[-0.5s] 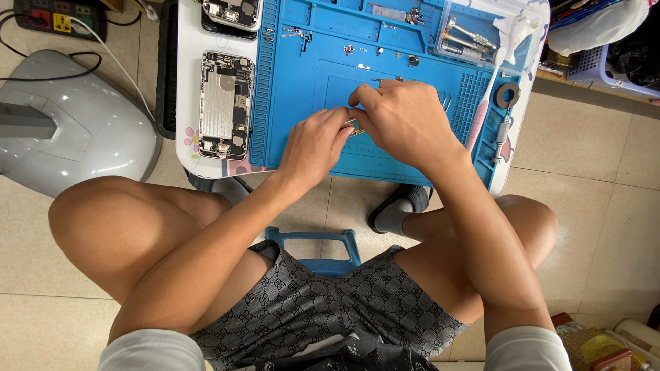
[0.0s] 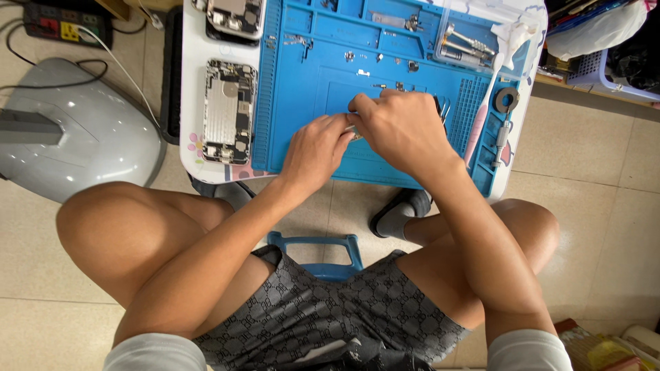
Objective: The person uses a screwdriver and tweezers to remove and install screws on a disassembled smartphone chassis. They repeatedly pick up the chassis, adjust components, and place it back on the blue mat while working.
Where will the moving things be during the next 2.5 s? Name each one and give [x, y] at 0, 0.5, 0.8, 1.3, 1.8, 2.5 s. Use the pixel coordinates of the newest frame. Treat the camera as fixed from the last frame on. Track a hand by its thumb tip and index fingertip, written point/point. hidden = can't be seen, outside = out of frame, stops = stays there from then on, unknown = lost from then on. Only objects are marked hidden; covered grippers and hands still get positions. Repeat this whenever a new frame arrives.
gold smartphone chassis: [355, 130] [362, 129] [374, 122] [400, 128] [430, 149] [437, 153]
dark precision screwdriver: hidden hidden [418, 123] [513, 169] [465, 211] [494, 217]
left hand: [349, 131]/[348, 133] [350, 133]/[350, 132] [350, 129]/[358, 119] [381, 150]/[393, 107] [404, 159]/[433, 130] [411, 153]/[441, 127]
right hand: [361, 115]/[369, 116] [372, 104]/[375, 105] [395, 112]/[399, 99] [529, 160]/[504, 164] [446, 171]/[445, 173] [460, 183]/[479, 179]

